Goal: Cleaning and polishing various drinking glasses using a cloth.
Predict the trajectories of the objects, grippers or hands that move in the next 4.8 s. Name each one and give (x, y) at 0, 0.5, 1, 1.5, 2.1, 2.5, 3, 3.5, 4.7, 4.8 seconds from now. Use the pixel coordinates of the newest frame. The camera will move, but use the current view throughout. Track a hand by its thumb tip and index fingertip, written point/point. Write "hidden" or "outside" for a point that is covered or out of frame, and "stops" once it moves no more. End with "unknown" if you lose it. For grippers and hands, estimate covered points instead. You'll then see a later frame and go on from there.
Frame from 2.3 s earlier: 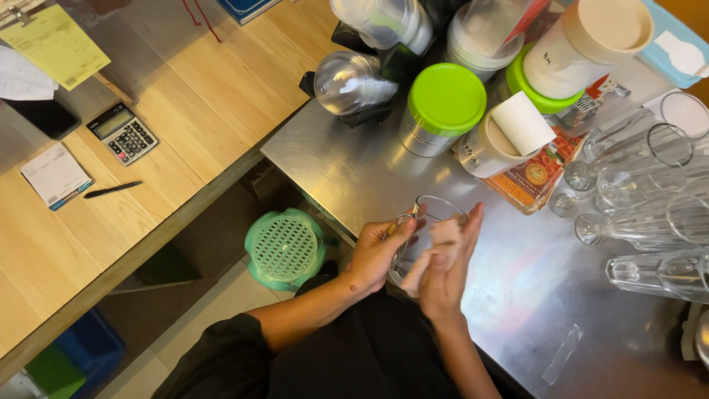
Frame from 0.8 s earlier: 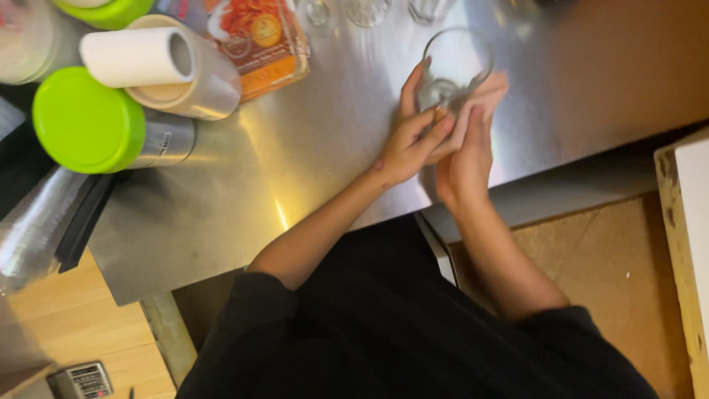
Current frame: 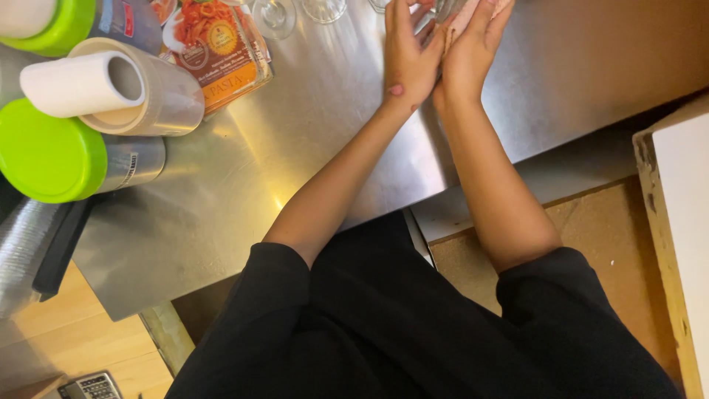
clear faceted tall glass: (439, 9) outside (342, 281) stops
pink cloth: (470, 16) (472, 7) (298, 239) (137, 351) (199, 306) (269, 344) outside outside outside outside
clear faceted tall glass: hidden hidden hidden hidden hidden (669, 381) (669, 381) outside (356, 212) (359, 209)
left hand: (448, 22)/outside (430, 46)/(411, 9) (258, 312)/(218, 264) (106, 390)/(97, 373) (193, 317)/(196, 294) (227, 341)/(250, 299) outside outside outside/(289, 354) outside/(274, 366)
right hand: outside (490, 5)/outside (313, 229)/(298, 213) (160, 291)/(147, 305) (219, 301)/(200, 283) (300, 373)/(288, 318) outside outside outside outside

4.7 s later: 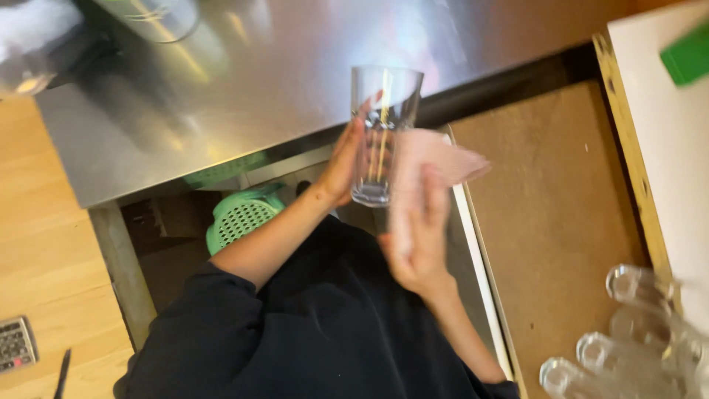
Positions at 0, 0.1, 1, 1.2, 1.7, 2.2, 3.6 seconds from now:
pink cloth: (427, 172) (374, 175) (236, 177) (217, 141) (241, 157) (218, 76) (224, 129)
clear faceted tall glass: (381, 133) (386, 125) (322, 117) (326, 143) (293, 137) (320, 143) (282, 158)
left hand: (360, 124)/(380, 97) (345, 127)/(369, 99) (226, 145)/(215, 104) (235, 150)/(238, 120) (213, 149)/(199, 126) (258, 139)/(244, 118) (213, 181)/(194, 136)
right hand: (385, 228)/(410, 178) (338, 232)/(353, 179) (253, 225)/(210, 185) (234, 191)/(190, 133) (273, 199)/(230, 159) (239, 114)/(196, 59) (274, 151)/(206, 123)

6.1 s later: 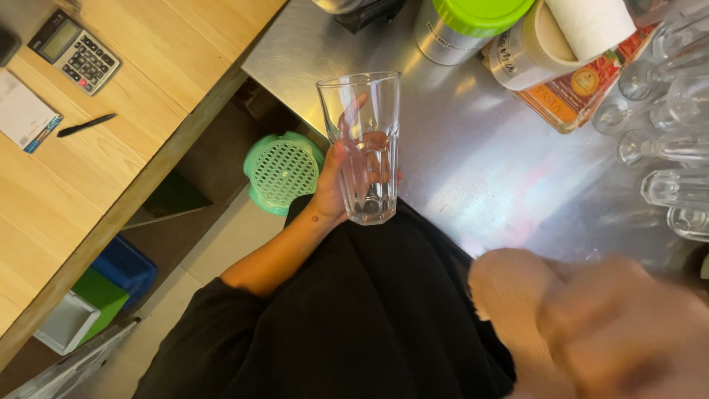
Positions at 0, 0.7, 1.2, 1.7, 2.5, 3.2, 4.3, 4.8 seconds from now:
pink cloth: (515, 305) (389, 205) (406, 203) (407, 187) (395, 190) (402, 188) (398, 199) (372, 211)
clear faceted tall glass: (364, 147) (373, 174) (373, 177) (377, 198) (373, 196) (369, 183) (389, 189) (367, 145)
left hand: (338, 148)/(360, 102) (348, 169)/(380, 136) (353, 182)/(367, 123) (364, 194)/(375, 142) (359, 201)/(361, 142) (348, 192)/(362, 132) (385, 193)/(407, 149) (351, 152)/(360, 118)
right hand: (670, 189)/(693, 184) (358, 282)/(351, 228) (384, 227)/(408, 168) (394, 203)/(437, 134) (396, 194)/(417, 135) (403, 193)/(411, 145) (422, 188)/(480, 146) (353, 218)/(410, 159)

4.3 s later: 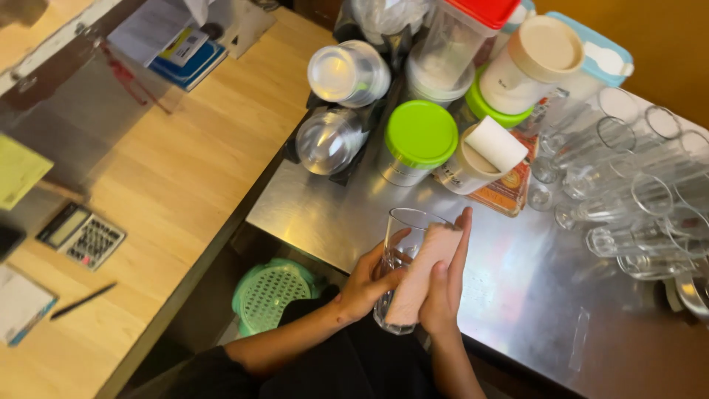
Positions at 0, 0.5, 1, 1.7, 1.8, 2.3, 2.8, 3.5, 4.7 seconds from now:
pink cloth: (423, 273) (397, 289) (436, 251) (407, 262) (410, 258) (407, 259) (408, 252) (414, 297) (430, 257)
clear faceted tall glass: (410, 266) (378, 235) (409, 270) (395, 259) (396, 255) (393, 255) (402, 262) (399, 252) (412, 265)
left hand: (406, 271)/(409, 230) (370, 244)/(365, 215) (396, 274)/(396, 244) (397, 272)/(397, 240) (396, 271)/(399, 242) (396, 266)/(398, 238) (397, 266)/(399, 241) (385, 268)/(382, 228) (393, 270)/(392, 234)
right hand: (442, 259)/(469, 216) (383, 300)/(415, 237) (446, 266)/(420, 237) (469, 315)/(457, 266) (484, 340)/(472, 291) (496, 342)/(494, 301) (402, 292)/(418, 240) (431, 283)/(407, 241) (435, 278)/(445, 228)

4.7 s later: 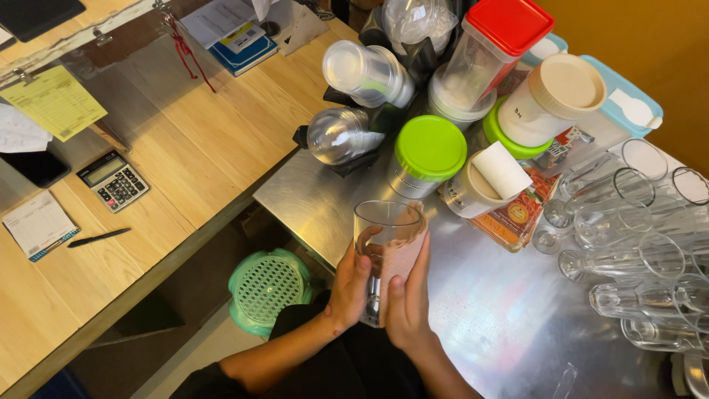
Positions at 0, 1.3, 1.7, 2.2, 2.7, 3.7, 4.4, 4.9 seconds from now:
pink cloth: (403, 255) (378, 274) (409, 244) (394, 281) (394, 268) (393, 276) (411, 277) (415, 260)
clear faceted tall glass: (384, 259) (372, 240) (385, 265) (377, 248) (370, 244) (382, 246) (402, 248) (404, 257)
left hand: (364, 258)/(378, 229) (350, 246)/(368, 216) (366, 259)/(381, 230) (352, 247)/(373, 217) (347, 244)/(366, 213) (366, 248)/(378, 220) (407, 279)/(391, 215) (397, 258)/(401, 222)
right hand: (400, 274)/(426, 232) (372, 295)/(398, 255) (413, 264)/(440, 218) (397, 295)/(407, 266) (398, 275)/(407, 248) (390, 296)/(420, 251) (415, 297)/(432, 250) (410, 272)/(448, 231)

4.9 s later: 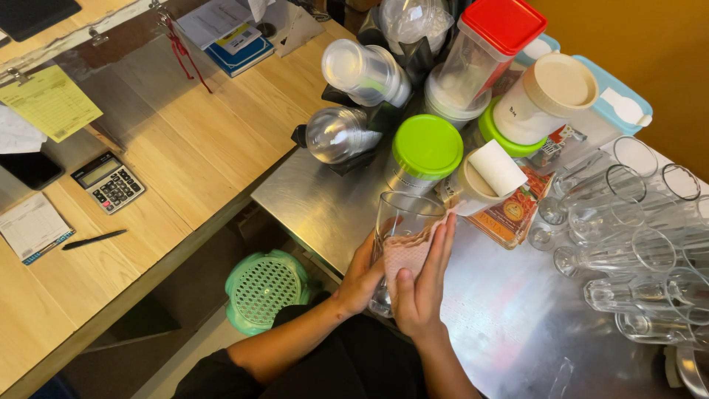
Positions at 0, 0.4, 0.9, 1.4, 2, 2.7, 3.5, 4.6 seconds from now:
pink cloth: (412, 253) (414, 257) (400, 260) (388, 272) (418, 241) (376, 262) (395, 260) (377, 266)
clear faceted tall glass: (401, 250) (391, 246) (398, 254) (376, 242) (390, 266) (378, 245) stops
left hand: (394, 252)/(397, 217) (381, 253)/(389, 215) (382, 249)/(399, 226) (346, 230)/(377, 214) (370, 247)/(395, 236) (354, 238)/(382, 222) (370, 248)/(376, 216) (351, 234)/(386, 227)
right hand: (407, 265)/(444, 224) (414, 275)/(421, 230) (396, 273)/(432, 232) (395, 277)/(413, 236) (426, 243)/(445, 199) (377, 280)/(384, 239) (385, 277)/(408, 231) (382, 283)/(395, 245)

